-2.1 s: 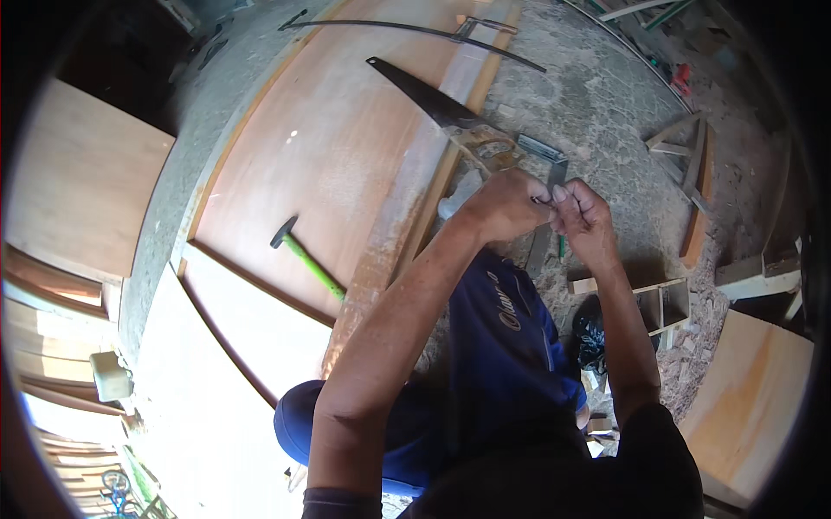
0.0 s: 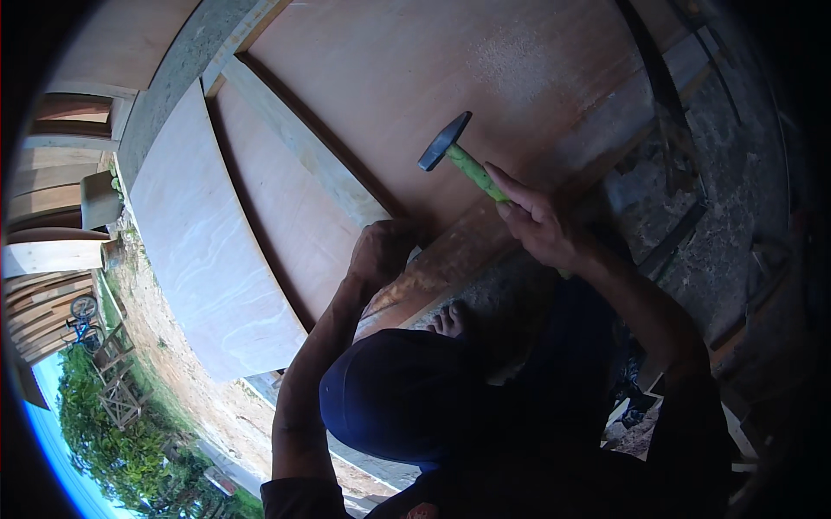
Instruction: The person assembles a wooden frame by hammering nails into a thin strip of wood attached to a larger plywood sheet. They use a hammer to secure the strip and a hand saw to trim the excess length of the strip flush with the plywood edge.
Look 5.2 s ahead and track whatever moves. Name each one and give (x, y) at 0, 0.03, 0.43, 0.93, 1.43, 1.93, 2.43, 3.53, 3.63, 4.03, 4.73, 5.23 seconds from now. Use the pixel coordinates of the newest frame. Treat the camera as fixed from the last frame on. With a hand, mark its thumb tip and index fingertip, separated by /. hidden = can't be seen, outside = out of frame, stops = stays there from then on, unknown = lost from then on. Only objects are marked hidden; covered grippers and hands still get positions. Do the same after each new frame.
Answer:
hammer with green handle: (473, 169) (474, 165) (464, 215) (454, 203) (458, 138) (457, 188) (455, 175) (448, 120) (491, 65) (453, 219) (438, 160) (361, 173)
left hand: (413, 237)/(423, 234) (413, 235)/(424, 233) (415, 238)/(424, 238) (414, 229)/(404, 223) (415, 227)/(403, 224) (415, 263)/(391, 269) (417, 258)/(405, 266) (420, 257)/(405, 265) (420, 259)/(404, 266) (421, 257)/(407, 262) (422, 260)/(407, 265) (375, 215)/(395, 240)
right hand: (496, 221)/(480, 180) (497, 218)/(483, 175) (494, 228)/(476, 189) (497, 219)/(471, 187) (482, 185)/(460, 154) (493, 208)/(470, 178) (488, 187)/(457, 153) (489, 163)/(462, 133) (489, 147)/(468, 111) (489, 187)/(455, 156) (488, 189)/(460, 153) (402, 227)/(378, 212)

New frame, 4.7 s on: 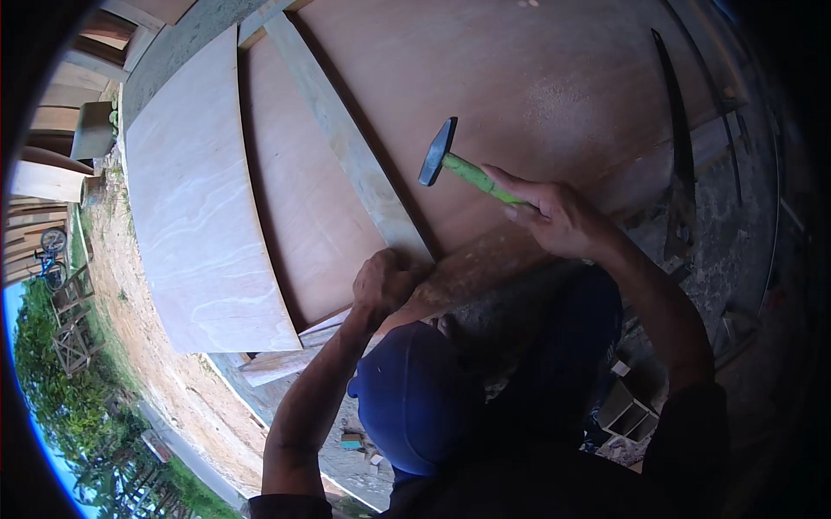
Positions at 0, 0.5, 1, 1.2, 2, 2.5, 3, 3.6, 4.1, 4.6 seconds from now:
hammer with green handle: (475, 176) (409, 171) (369, 185) (368, 188) (373, 242) (362, 258) (364, 265) (368, 248) (363, 245) (330, 225)
left hand: (427, 269)/(408, 269) (406, 217)/(411, 245) (351, 226)/(398, 234) (375, 253)/(390, 250) (414, 248)/(426, 251) (421, 244)/(433, 245) (422, 246)/(435, 251) (438, 257)/(436, 250) (434, 258)/(433, 253) (348, 289)/(337, 282)
right hand: (516, 217)/(497, 175) (437, 237)/(416, 216) (387, 233)/(402, 231) (376, 233)/(394, 230) (411, 244)/(384, 226) (401, 241)/(369, 233) (387, 241)/(364, 238) (402, 237)/(378, 226) (376, 226)/(355, 217) (365, 218)/(327, 210)

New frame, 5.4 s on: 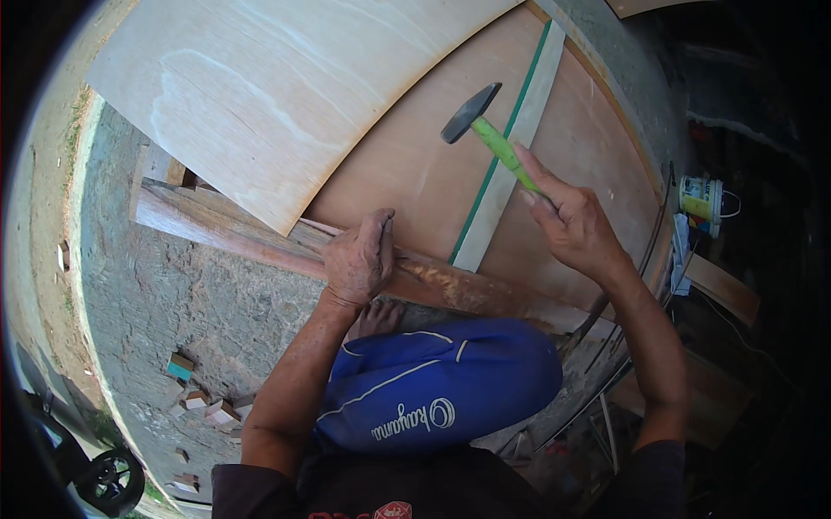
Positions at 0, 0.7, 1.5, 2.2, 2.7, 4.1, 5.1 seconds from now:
hammer with green handle: (500, 147) (484, 202) (502, 195) (530, 319) (524, 317) (577, 435) (724, 168)
left hand: (388, 223)/(389, 210) (384, 223)/(389, 211) (385, 223)/(386, 211) (394, 242)/(401, 224) (376, 246)/(382, 228) unknown
right hand: (528, 213)/(510, 167) (517, 265)/(498, 223) (510, 272)/(498, 229) (547, 370)/(545, 338) (542, 357)/(538, 328) (570, 448)/(563, 441) (724, 146)/(720, 121)

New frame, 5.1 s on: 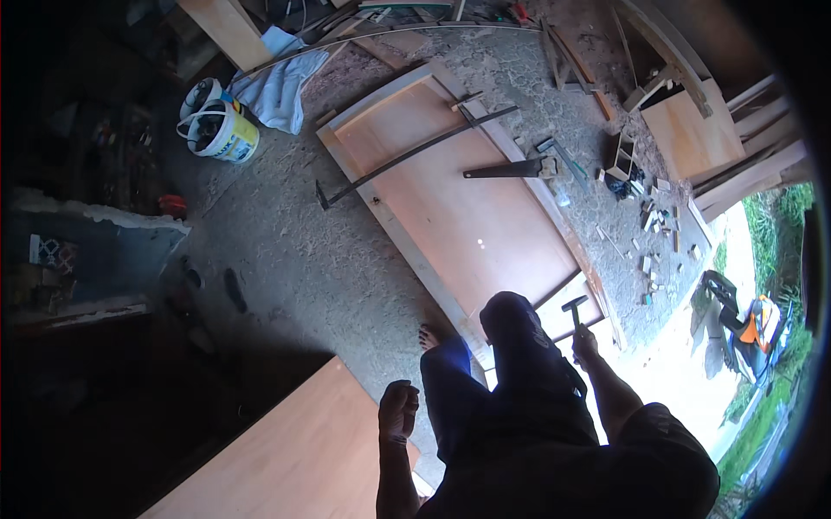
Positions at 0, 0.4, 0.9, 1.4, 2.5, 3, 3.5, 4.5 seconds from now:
hammer with green handle: (576, 319) (519, 391) (503, 367) (530, 391) (506, 368) (504, 364) (510, 366) (501, 364)
left hand: (399, 390)/(403, 384) (398, 379)/(404, 377) (459, 354)/(462, 353) (490, 326)/(490, 328) (492, 343)/(490, 340) stops
right hand: (574, 326)/(570, 333) (516, 398)/(511, 405) (499, 382)/(504, 372) (521, 405)/(530, 398) (494, 379)/(496, 376) (493, 375)/(499, 370) stops

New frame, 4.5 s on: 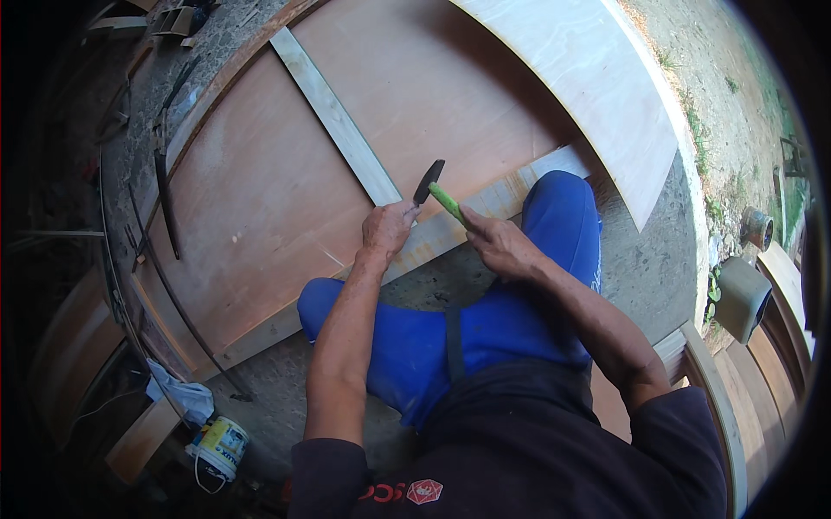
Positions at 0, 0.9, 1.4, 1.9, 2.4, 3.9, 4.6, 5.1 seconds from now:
hammer with green handle: (447, 202) (457, 172) (440, 177) (410, 214) (471, 201) (439, 167) (452, 112) (442, 197)
left hand: (419, 210)/(415, 209) (419, 208)/(406, 205) (408, 216)/(392, 217) (409, 232)/(392, 240) (407, 230)/(389, 239) (418, 209)/(377, 211) (409, 229)/(370, 205) (411, 226)/(369, 203)
right hand: (471, 232)/(466, 200) (479, 215)/(471, 185) (471, 206)/(455, 176) (474, 214)/(434, 210) (475, 225)/(472, 202) (469, 193)/(455, 168) (473, 169)/(463, 144) (475, 206)/(458, 181)

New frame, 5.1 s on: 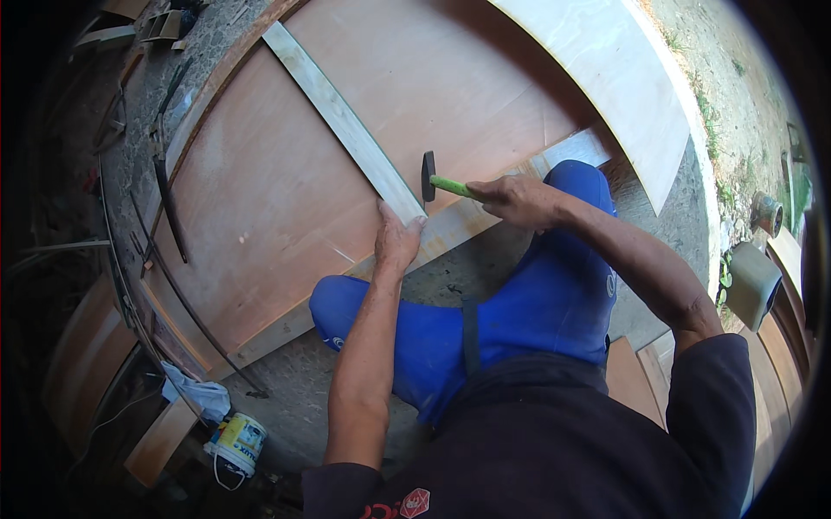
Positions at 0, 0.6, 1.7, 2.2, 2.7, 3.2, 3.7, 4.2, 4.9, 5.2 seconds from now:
hammer with green handle: (452, 187) (456, 191) (467, 107) (396, 139) (321, 189) (331, 197) (377, 216) (346, 213) (363, 220) (361, 219)
left hand: (421, 217)/(377, 194) (424, 216)/(380, 194) (423, 218)/(377, 199) (388, 183)/(383, 185) (334, 209)/(383, 206) (385, 204)/(396, 205) (395, 216)/(405, 210) (406, 200)/(420, 192) (423, 202)/(433, 200) (417, 203)/(428, 203)
right hand: (487, 195)/(469, 170) (489, 190)/(473, 159) (488, 178)/(475, 152) (424, 197)/(413, 181) (367, 227)/(373, 226) (374, 204)/(370, 205) (390, 191)/(378, 193) (377, 195)/(359, 200) (387, 200)/(369, 208) (381, 197)/(368, 204)

